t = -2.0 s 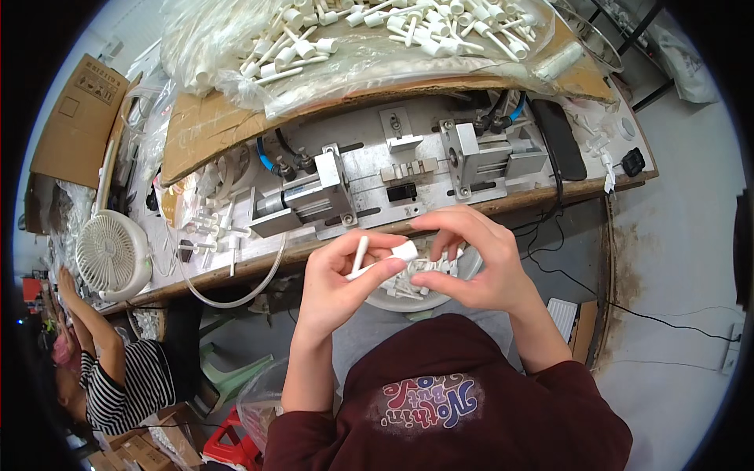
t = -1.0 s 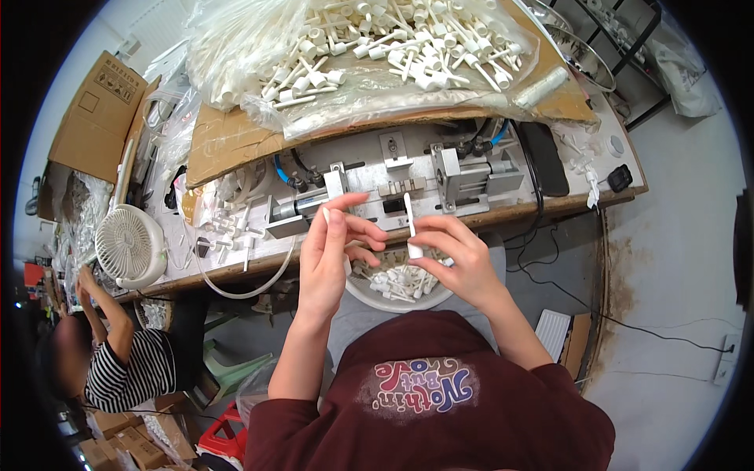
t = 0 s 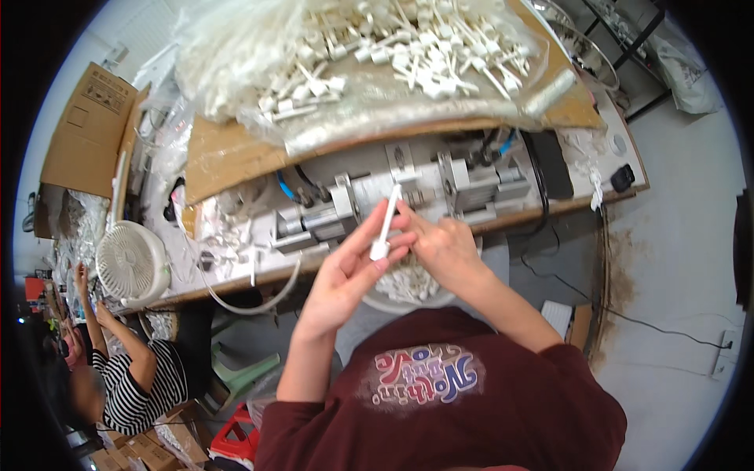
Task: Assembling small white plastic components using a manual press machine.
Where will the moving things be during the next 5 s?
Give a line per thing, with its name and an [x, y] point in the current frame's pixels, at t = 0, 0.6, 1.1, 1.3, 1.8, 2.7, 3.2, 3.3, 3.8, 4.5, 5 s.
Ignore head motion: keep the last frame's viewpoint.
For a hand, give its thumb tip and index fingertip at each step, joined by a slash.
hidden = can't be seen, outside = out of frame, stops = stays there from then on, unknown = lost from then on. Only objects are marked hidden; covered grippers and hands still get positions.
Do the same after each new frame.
white plastic stem with cap: [386, 224] [390, 223] [398, 221] [402, 209] [400, 197] [403, 202] hidden hidden hidden hidden hidden
white plastic stem with cap: hidden hidden hidden hidden hidden hidden hidden hidden [415, 58] [406, 79] [359, 78]
left hand: [390, 264]/[382, 204] [393, 258]/[391, 229] [402, 260]/[400, 240] [407, 253]/[407, 234] [408, 243]/[409, 225] [411, 247]/[411, 229] [424, 303]/[424, 284] [427, 305]/[428, 277] [416, 240]/[409, 208] [405, 96]/[400, 75] [361, 94]/[350, 76]
right hand: [418, 242]/[411, 228] [415, 243]/[415, 234] [424, 289]/[425, 269] [430, 266]/[434, 243] [446, 131]/[455, 124] [415, 95]/[403, 80] [398, 83]/[392, 73] [394, 75]/[389, 64] [415, 42]/[415, 42] [406, 55]/[404, 63] [434, 67]/[415, 56]

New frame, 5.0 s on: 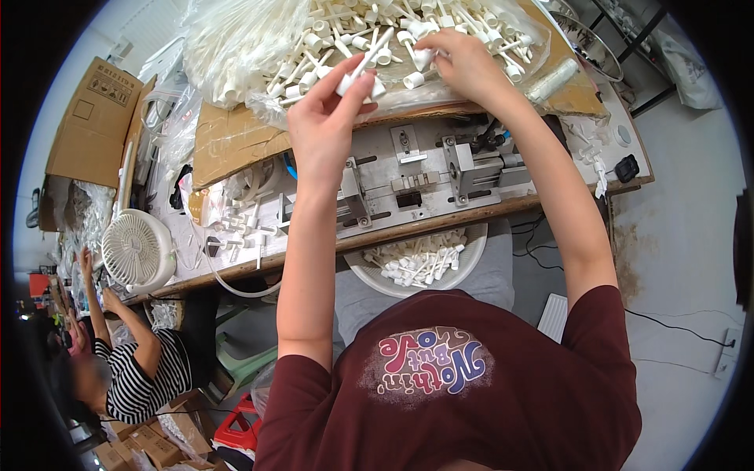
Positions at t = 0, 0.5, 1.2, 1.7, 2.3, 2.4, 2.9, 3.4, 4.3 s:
white plastic stem with cap: [364, 62] [413, 160] [374, 175] [382, 189] [401, 194] [406, 187] [405, 179] [405, 180] hidden
white plastic stem with cap: [418, 54] [400, 155] [405, 177] [404, 177] hidden hidden hidden hidden hidden
white plastic stem with cap: hidden hidden hidden hidden hidden hidden hidden [399, 21] [413, 188]
white plastic stem with cap: hidden hidden hidden hidden hidden hidden hidden [425, 42] [413, 135]
left hand: [366, 77]/[355, 61] [410, 183]/[403, 148] [376, 209]/[359, 167] [388, 231]/[381, 197] [405, 233]/[406, 214] [413, 231]/[415, 213] [415, 225]/[415, 207] [414, 225]/[414, 209] [417, 208]/[399, 185]
right hand: [437, 53]/[418, 43] [418, 202]/[419, 177] [416, 220]/[414, 208] [419, 222]/[419, 215] [430, 128]/[433, 109] [436, 72]/[422, 52] [418, 68]/[387, 48] [405, 42]/[397, 12] [416, 190]/[402, 155]

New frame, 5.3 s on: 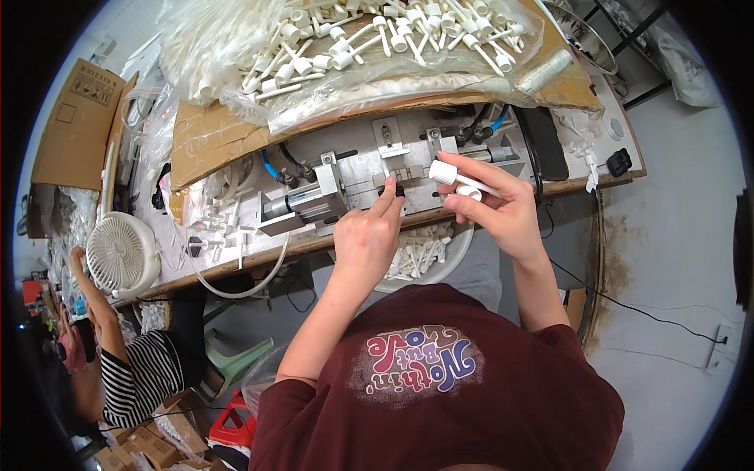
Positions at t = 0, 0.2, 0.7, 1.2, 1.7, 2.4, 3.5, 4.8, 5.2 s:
white plastic stem with cap: [459, 179] [454, 186] [434, 223] [375, 197] [360, 194] [377, 196] [388, 194] [391, 179] hidden
white plastic stem with cap: [469, 193] [464, 200] [435, 193] [437, 190] [401, 198] [387, 172] hidden hidden hidden
left hand: [396, 220]/[396, 203] [396, 220]/[396, 203] [423, 230]/[409, 184] [364, 221]/[354, 187] [372, 231]/[360, 203] [387, 233]/[380, 206] [394, 232]/[392, 214] [403, 227]/[400, 209] [406, 218]/[396, 184]
right hand: [448, 203]/[442, 155] [445, 213]/[436, 167] [429, 237]/[422, 214] [429, 223]/[422, 199] [408, 233]/[406, 212] [403, 220]/[403, 210] [426, 134]/[425, 123] [353, 34]/[375, 30] [380, 16]/[389, 30]

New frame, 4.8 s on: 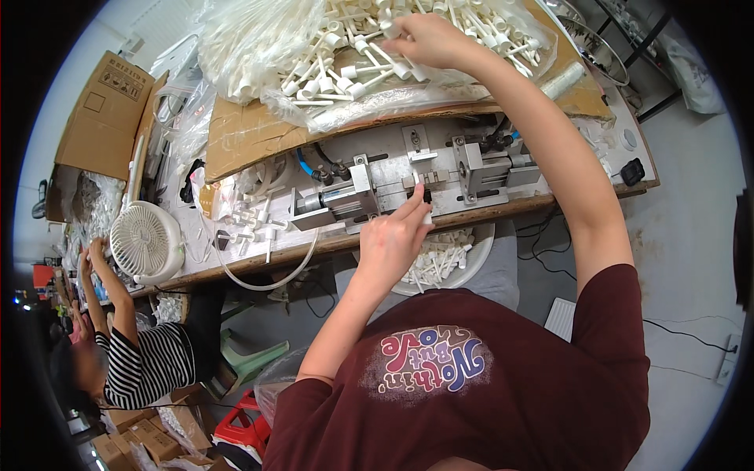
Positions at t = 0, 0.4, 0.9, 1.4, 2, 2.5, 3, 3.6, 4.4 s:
white plastic stem with cap: hidden [416, 46] [423, 58] [402, 142] [415, 175] [416, 180] hidden hidden hidden
white plastic stem with cap: hidden [430, 57] [444, 69] [460, 85] [474, 173] [465, 196] [417, 182] [415, 175] hidden
white plastic stem with cap: hidden hidden hidden [488, 60] [495, 150] [482, 171] [477, 177] [464, 214] [416, 175]
white plastic stem with cap: hidden [453, 14] [455, 23] [508, 58] [513, 143] [497, 162] [502, 177] [481, 231] [498, 199]
left hand: [428, 228]/[426, 210] [433, 216]/[425, 183] [422, 84]/[408, 50] [410, 176]/[407, 140] [426, 219]/[426, 200] [429, 223]/[427, 203] [421, 226]/[424, 211] [427, 223]/[425, 204] [424, 220]/[424, 202]
right hand: [383, 45]/[403, 43] [409, 29]/[417, 43] [415, 40]/[418, 48] [469, 68]/[454, 69] [477, 154]/[468, 160] [459, 172]/[462, 183] [464, 182]/[453, 174] [468, 211]/[454, 189] [493, 193]/[482, 224]

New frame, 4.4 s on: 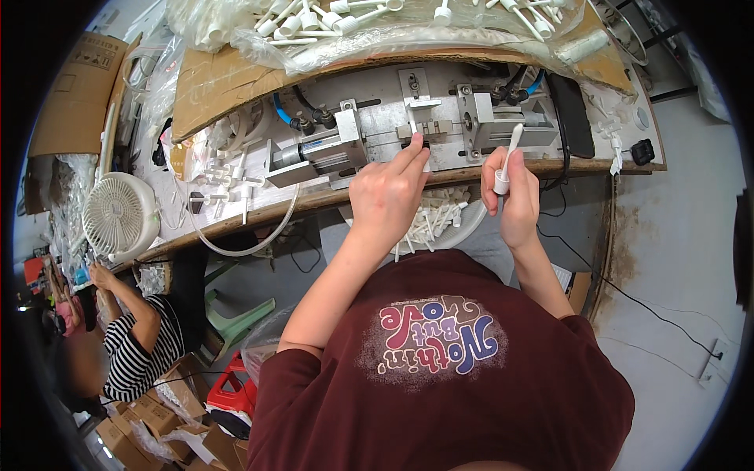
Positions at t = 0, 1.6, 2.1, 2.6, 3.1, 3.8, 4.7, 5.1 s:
white plastic stem with cap: [509, 159] [411, 124] [415, 125] hidden hidden hidden hidden hidden
white plastic stem with cap: hidden hidden outside [435, 144] [413, 135] [414, 137] hidden hidden
white plastic stem with cap: hidden hidden outside [449, 77] [488, 102] [452, 170] [413, 128] [419, 156]
white plastic stem with cap: hidden hidden outside [471, 97] [513, 145] [493, 169] [486, 138] [439, 150]
left hand: [420, 176]/[422, 155] [421, 177]/[419, 160] [427, 180]/[424, 161] [426, 179]/[431, 142] [421, 180]/[423, 161] [437, 203]/[440, 161] [419, 175]/[422, 157] [417, 121]/[416, 104]
right hand: [505, 153]/[488, 186] [398, 16]/[377, 10] outside [445, 95]/[422, 98] [474, 133]/[467, 121] [478, 166]/[471, 144] [464, 178]/[477, 148] [445, 187]/[448, 169]

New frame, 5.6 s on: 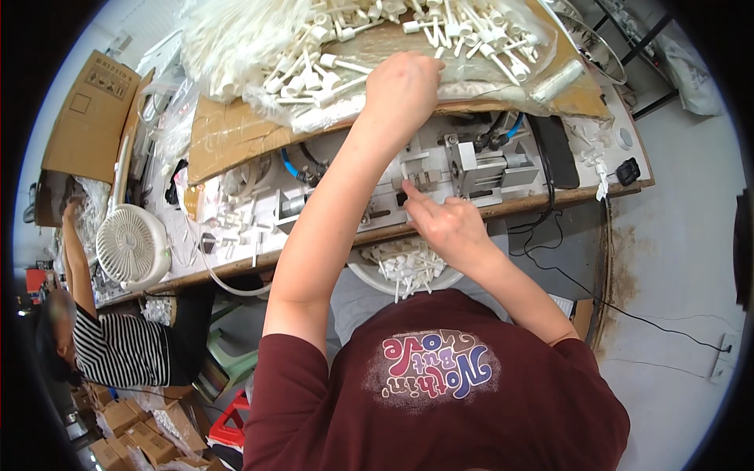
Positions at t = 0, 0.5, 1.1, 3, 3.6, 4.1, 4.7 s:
white plastic stem with cap: hidden hidden [438, 64] [405, 171] [406, 175] [411, 187] hidden
white plastic stem with cap: hidden hidden hidden [425, 43] [451, 52] [499, 60] [506, 173]
white plastic stem with cap: hidden hidden hidden [383, 55] [404, 57] [422, 42] [415, 207]
left hand: [437, 76]/[436, 67] [429, 73]/[432, 55] [447, 73]/[445, 53] [415, 222]/[416, 204] [415, 221]/[416, 203] [423, 232]/[421, 213] [412, 247]/[407, 213]
right hand: [418, 219]/[418, 210] [413, 226]/[412, 204] [494, 132]/[493, 122] [422, 54]/[416, 38] [447, 60]/[444, 44] [459, 62]/[453, 53] [459, 170]/[453, 161]

